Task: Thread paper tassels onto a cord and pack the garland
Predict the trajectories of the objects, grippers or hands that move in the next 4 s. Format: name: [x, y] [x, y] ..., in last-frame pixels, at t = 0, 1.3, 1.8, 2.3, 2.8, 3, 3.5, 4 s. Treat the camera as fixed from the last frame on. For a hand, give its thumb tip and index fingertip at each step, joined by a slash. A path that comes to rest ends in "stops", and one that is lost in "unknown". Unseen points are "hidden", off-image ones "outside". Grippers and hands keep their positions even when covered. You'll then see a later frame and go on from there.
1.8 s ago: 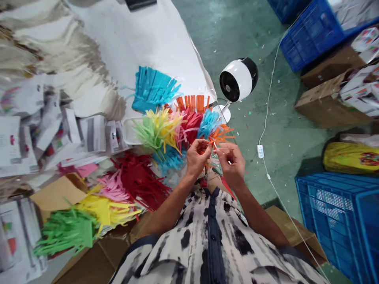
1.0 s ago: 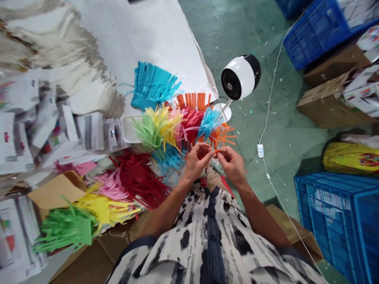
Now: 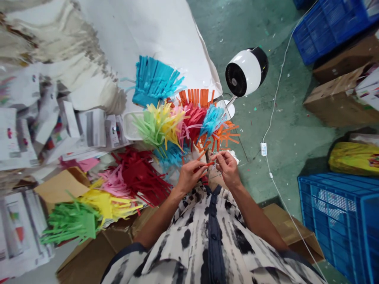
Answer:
thin white cord: [213, 159] [209, 148] [207, 148] [209, 148] [209, 145] [211, 146] stops
orange paper tassel: [205, 170] [195, 168] [196, 171] [197, 172] [198, 171] [198, 171] [201, 170] [204, 172]
light blue paper tassel: [212, 121] [205, 147] [203, 151] [203, 154] [205, 154] [206, 154] [206, 154] [206, 158]
left hand: [207, 168]/[208, 167] [208, 142]/[207, 140] [205, 145]/[204, 144] [209, 147]/[206, 145] [209, 148]/[205, 146] [209, 149]/[205, 147] [210, 148]/[207, 150] [210, 147]/[209, 149]
right hand: [218, 154]/[217, 158] [209, 150]/[210, 151] [205, 152]/[206, 153] [207, 148]/[207, 152] [211, 146]/[210, 149] stops

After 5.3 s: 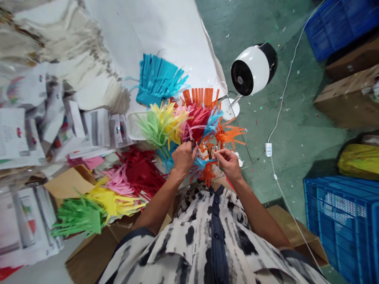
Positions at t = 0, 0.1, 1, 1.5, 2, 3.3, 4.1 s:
thin white cord: [216, 151] [215, 150] [220, 140] [210, 157] [211, 153] [213, 152] [212, 150]
orange paper tassel: [207, 174] [207, 173] [212, 162] [212, 170] [211, 170] [212, 169] [214, 165]
light blue paper tassel: [200, 164] [200, 165] [203, 155] hidden hidden hidden hidden
red paper tassel: [196, 126] [197, 127] [215, 133] [208, 153] [207, 157] stops
left hand: [197, 148]/[194, 149] [197, 148]/[194, 147] [201, 143]/[202, 141] [212, 142]/[215, 139] [212, 145]/[212, 142] [216, 149]/[211, 148] [211, 149]/[209, 148]
right hand: [215, 153]/[215, 156] [214, 153]/[214, 155] [221, 141]/[222, 145] [209, 159]/[212, 160] [209, 157]/[210, 158] [212, 154]/[213, 158] [211, 150]/[213, 156]

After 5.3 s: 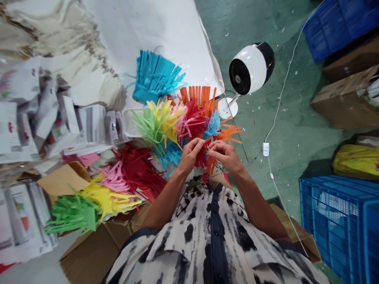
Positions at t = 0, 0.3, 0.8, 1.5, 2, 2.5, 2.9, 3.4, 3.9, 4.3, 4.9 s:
thin white cord: [208, 148] [210, 149] [210, 145] [196, 159] [187, 167] [193, 163] [206, 158] [204, 150] [200, 152] [191, 154] [189, 155]
orange paper tassel: [211, 165] [212, 165] [213, 166] hidden hidden hidden [201, 174] [204, 168] [204, 168] hidden hidden
red paper tassel: [202, 158] [203, 158] [205, 162] [189, 173] [179, 180] [184, 171] [190, 173] [183, 174] [182, 173] [184, 175] [179, 175]
pink paper tassel: hidden hidden hidden hidden hidden hidden [172, 127] [177, 124] [173, 123] [177, 150] [170, 161]
left hand: [204, 141]/[205, 148] [205, 143]/[205, 150] [209, 148]/[208, 154] [191, 155]/[191, 160] [187, 172]/[182, 165] [195, 171]/[194, 160] [202, 176]/[194, 179] [185, 146]/[181, 145] [173, 143]/[174, 144] [186, 154]/[187, 146] [182, 147]/[184, 144]
right hand: [208, 151]/[210, 155] [209, 151]/[211, 155] [211, 147]/[211, 150] [197, 163]/[197, 166] [187, 172]/[192, 163] [192, 166]/[196, 166] [205, 154]/[207, 159] [203, 149]/[205, 154] [199, 153]/[200, 157] [190, 157]/[188, 157] [188, 157]/[190, 160]

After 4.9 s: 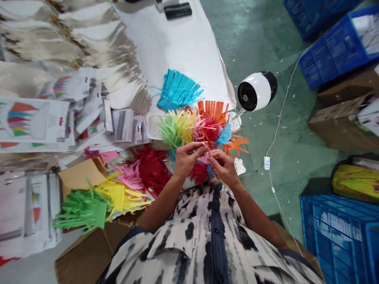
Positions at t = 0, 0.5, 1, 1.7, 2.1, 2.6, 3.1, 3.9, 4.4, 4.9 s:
thin white cord: [210, 156] [207, 156] [210, 155] [216, 148] [217, 150] [211, 150] [216, 151] [211, 154] [209, 154] [215, 153]
orange paper tassel: hidden hidden [210, 174] hidden hidden [215, 169] [216, 174] [213, 181] [213, 184] [215, 180]
red paper tassel: [200, 173] [199, 174] [196, 175] [204, 169] [204, 169] hidden hidden [193, 185] [192, 185] hidden
pink paper tassel: [204, 156] [202, 157] [203, 159] [209, 152] [210, 154] [204, 163] [205, 168] [192, 176] [189, 178] [193, 174]
yellow paper tassel: hidden hidden hidden hidden hidden hidden [187, 129] [184, 128] [177, 126] [176, 137]
left hand: [207, 148]/[207, 146] [204, 147]/[204, 147] [209, 150]/[209, 148] [211, 147]/[211, 151] [214, 149]/[212, 149] [211, 148]/[209, 149] [216, 164]/[215, 170] [196, 149]/[198, 148] [179, 138]/[180, 133] [180, 146]/[180, 137]
right hand: [209, 158]/[209, 161] [207, 159]/[208, 162] [207, 155]/[210, 161] [214, 147]/[214, 152] [214, 150]/[214, 154] [211, 152]/[211, 154] [216, 150]/[216, 153] [211, 153]/[212, 157] [210, 153]/[211, 157] [215, 153]/[215, 155]

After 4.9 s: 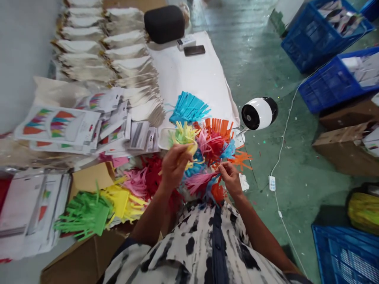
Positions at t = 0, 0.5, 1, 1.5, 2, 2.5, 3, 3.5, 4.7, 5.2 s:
thin white cord: [220, 166] [214, 166] [208, 167] [209, 168] [207, 168] [204, 173] [205, 175] [206, 177] [202, 181] [205, 182]
orange paper tassel: [218, 192] [216, 188] [213, 190] [213, 191] [212, 193] [211, 197] [215, 195] [220, 193] stops
pink paper tassel: [198, 182] [208, 181] hidden hidden hidden hidden hidden hidden [208, 193] [209, 194]
yellow paper tassel: [190, 146] [204, 177] [199, 182] [199, 185] [200, 181] [197, 187] [199, 193] [204, 193] [195, 202] [197, 201]
left hand: [189, 155]/[190, 148] [206, 171]/[209, 170] [206, 174]/[207, 170] [207, 173]/[208, 172] [204, 172]/[205, 172] [201, 174]/[202, 174] [207, 179]/[204, 179] [206, 181]/[204, 180] [202, 184]/[198, 183] [202, 182]/[201, 184]
right hand: [219, 165]/[219, 168] [214, 168]/[213, 170] [206, 172]/[206, 171] [207, 172]/[208, 172] [206, 172]/[207, 173] [203, 175]/[205, 176] [204, 177]/[206, 178] [205, 178]/[206, 179] [201, 183]/[205, 185] [203, 184]/[206, 185]

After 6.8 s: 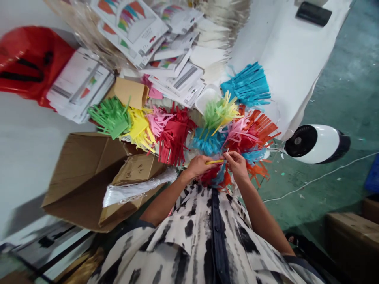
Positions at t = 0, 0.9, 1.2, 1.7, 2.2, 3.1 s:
thin white cord: [227, 155] [227, 148] [219, 155] [206, 160] [208, 159] [207, 153]
orange paper tassel: [226, 178] [225, 176] [222, 175] [217, 178] stops
light blue paper tassel: [220, 175] [219, 172] [217, 170] [211, 174] [209, 174] hidden
red paper tassel: [208, 177] [207, 174] [206, 172] [202, 175] [200, 177] hidden
pink paper tassel: [211, 170] [208, 167] [208, 166] [202, 170] [201, 172] [204, 170]
yellow paper tassel: [210, 163] [200, 162] [202, 161] [198, 168] stops
light green paper tassel: [213, 115] [205, 112] [201, 139] [201, 156] stops
left hand: [218, 165]/[213, 166] [190, 129]/[191, 124] [195, 151]/[198, 150] [205, 152]/[204, 150] stops
right hand: [224, 153]/[226, 158] [224, 148]/[225, 152] [218, 155]/[219, 158] [206, 161]/[208, 164] [207, 159]/[210, 162] [206, 156]/[210, 159]

